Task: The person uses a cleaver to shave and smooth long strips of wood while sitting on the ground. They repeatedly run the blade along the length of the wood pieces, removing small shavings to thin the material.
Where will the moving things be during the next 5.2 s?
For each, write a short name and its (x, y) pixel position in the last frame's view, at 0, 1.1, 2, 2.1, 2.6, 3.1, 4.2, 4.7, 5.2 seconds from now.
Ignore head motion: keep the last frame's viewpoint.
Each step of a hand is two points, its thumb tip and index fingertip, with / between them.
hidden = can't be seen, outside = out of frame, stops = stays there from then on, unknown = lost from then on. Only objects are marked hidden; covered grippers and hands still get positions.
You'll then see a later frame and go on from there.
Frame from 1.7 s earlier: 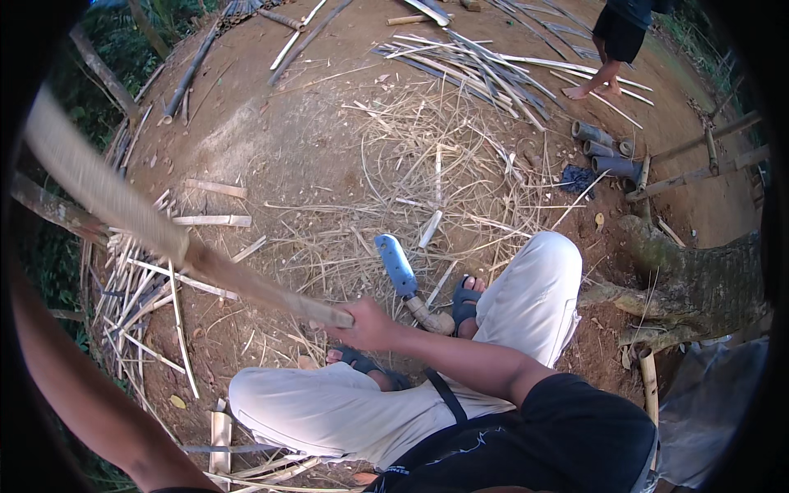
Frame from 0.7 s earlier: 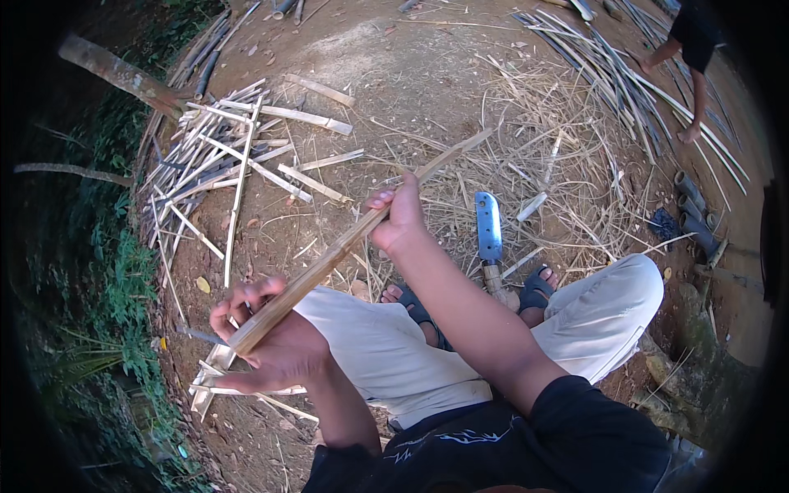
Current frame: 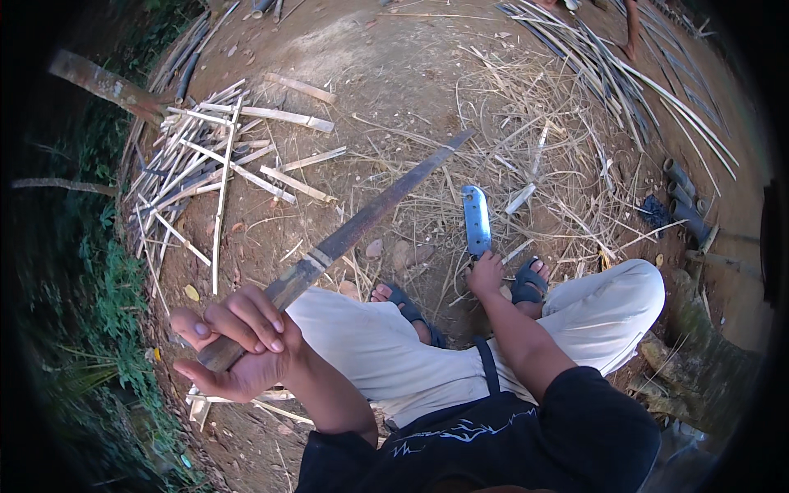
long bamboo strip: (364, 219) (434, 224) (406, 254) (415, 246) (394, 265) (398, 246) (403, 243) (408, 240) (410, 217)
cleaver with holes in blade: (477, 230) (326, 360) (442, 225) (370, 316) (456, 231) (472, 202) (467, 201) (480, 196) (479, 199)
left hand: (176, 365)/(202, 334) (110, 437)/(162, 454) (162, 460)/(214, 470) (163, 450)/(215, 461) (166, 467)/(216, 471) (150, 466)/(200, 459) (157, 461)/(235, 460) (185, 479)/(261, 475) (136, 443)/(218, 463)
right hand: (470, 271)/(488, 255) (421, 374)/(413, 322) (477, 285)/(482, 279) (452, 339)/(456, 325) (488, 285)/(496, 278) (493, 249)/(501, 248) (488, 250)/(494, 246) (495, 233)/(501, 234) (491, 227)/(494, 229)

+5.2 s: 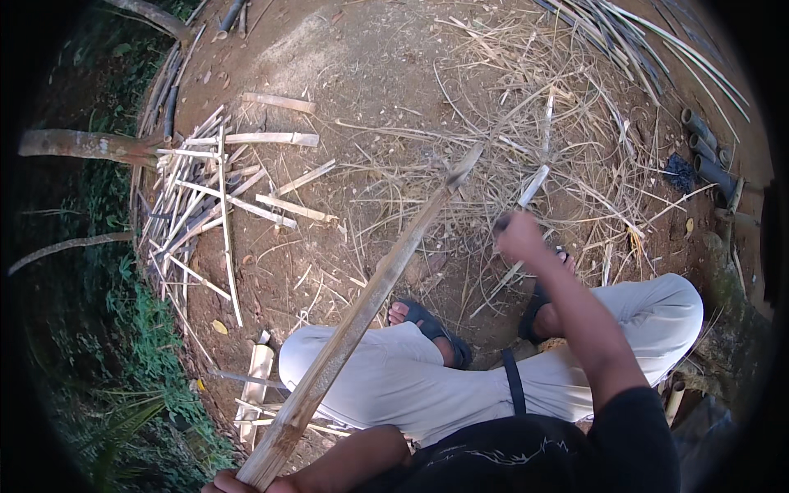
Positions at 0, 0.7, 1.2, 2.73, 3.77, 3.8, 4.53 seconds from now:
long bamboo strip: (380, 283) (378, 267) (349, 271) (328, 303) (335, 352) (333, 351) (301, 388)
cleaver with holes in blade: (478, 205) (481, 175) (477, 180) (489, 224) (441, 275) (458, 260) (390, 314)
right hand: (496, 235)/(500, 237) (510, 209)/(517, 209) (491, 217)/(500, 221) (492, 253)/(502, 260) (457, 307)/(467, 304) (467, 294)/(477, 295) (438, 328)/(450, 319)

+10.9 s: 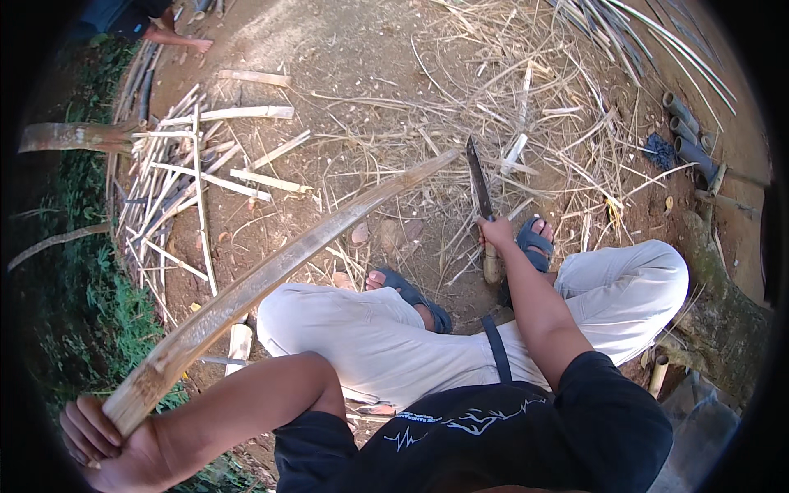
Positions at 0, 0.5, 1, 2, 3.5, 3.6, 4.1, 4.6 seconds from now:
long bamboo strip: (302, 250) (328, 208) (365, 153) (372, 255) (288, 287) (315, 310) (366, 334) (375, 338)
cleaver with holes in blade: (481, 191) (479, 197) (479, 197) (479, 197) (472, 268) (365, 320) (350, 403) (420, 302)
right hand: (478, 220)/(482, 227) (451, 189)/(455, 190) (414, 200)/(417, 248) (419, 204)/(381, 215) (471, 351)/(502, 298) (444, 378)/(454, 331) (454, 417)/(448, 377) (474, 347)/(483, 330)

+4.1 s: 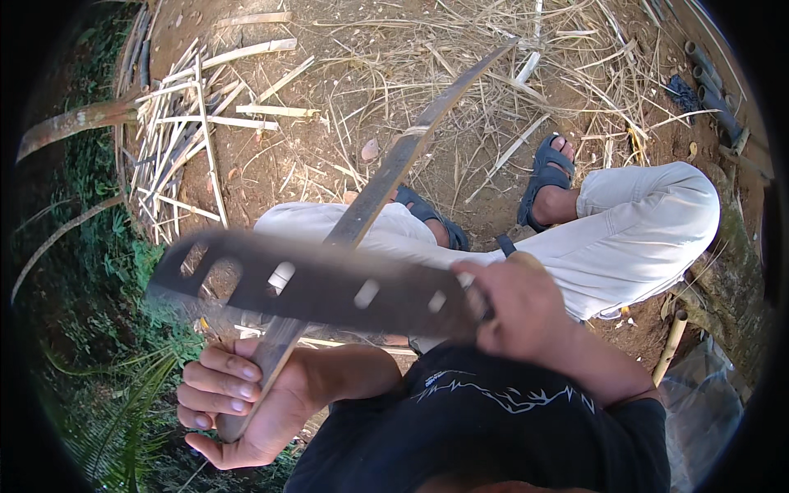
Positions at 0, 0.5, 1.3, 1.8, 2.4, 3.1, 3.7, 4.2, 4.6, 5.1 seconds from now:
long bamboo strip: (367, 207) (379, 216) (370, 180) (374, 164) (321, 181) (315, 207) (321, 186) (303, 183) (313, 183) (357, 172)
cleaver with holes in blade: (345, 291) (434, 188) (465, 125) (517, 85) (490, 98) (456, 95) (440, 94) (473, 99) (471, 94) (337, 199)
left hand: (196, 448)/(209, 422) (217, 416)/(236, 399) (197, 367)/(224, 364) (193, 374)/(210, 366) (130, 433)/(153, 428) (146, 412)/(165, 416) (124, 416)/(146, 411) (112, 387)/(124, 388) (118, 399)/(130, 396) (135, 443)/(143, 424)
right hand: (470, 329)/(464, 273) (495, 252)/(505, 230) (510, 178)/(522, 170) (537, 126)/(548, 127) (503, 137)/(512, 136) (482, 136)/(493, 134) (469, 141)/(477, 136) (499, 144)/(507, 144) (497, 140)/(507, 138) (437, 195)/(433, 173)

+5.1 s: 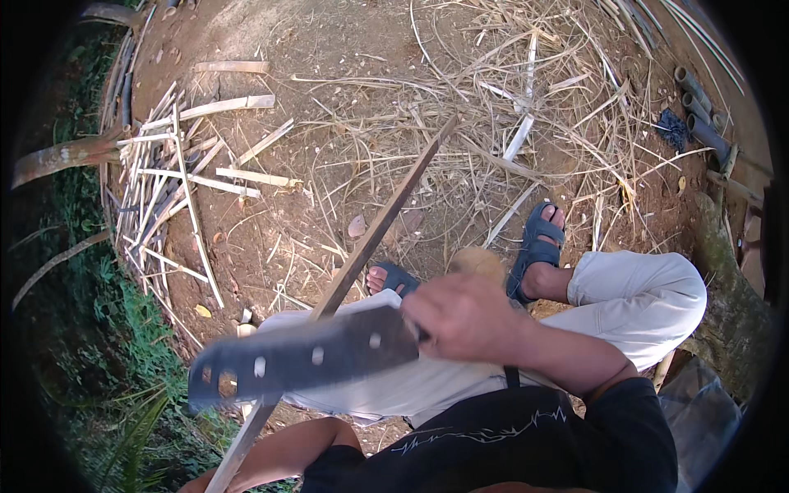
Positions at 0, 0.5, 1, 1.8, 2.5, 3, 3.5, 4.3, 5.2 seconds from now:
long bamboo strip: (339, 290) (330, 305) (326, 296) (311, 290) (255, 186) outside (331, 45) (401, 229) (398, 226)
cleaver with holes in blade: (327, 354) (401, 211) (405, 180) (479, 133) (472, 192) (472, 192) (472, 192) (466, 158) (428, 249)
right hand: (424, 327)/(420, 313) (469, 235)/(476, 222) (459, 221)/(465, 213) (503, 169)/(510, 166) (388, 252)/(384, 197) (373, 251)/(385, 242) (289, 97)/(308, 164) (469, 197)/(482, 183) (496, 298)/(492, 267)

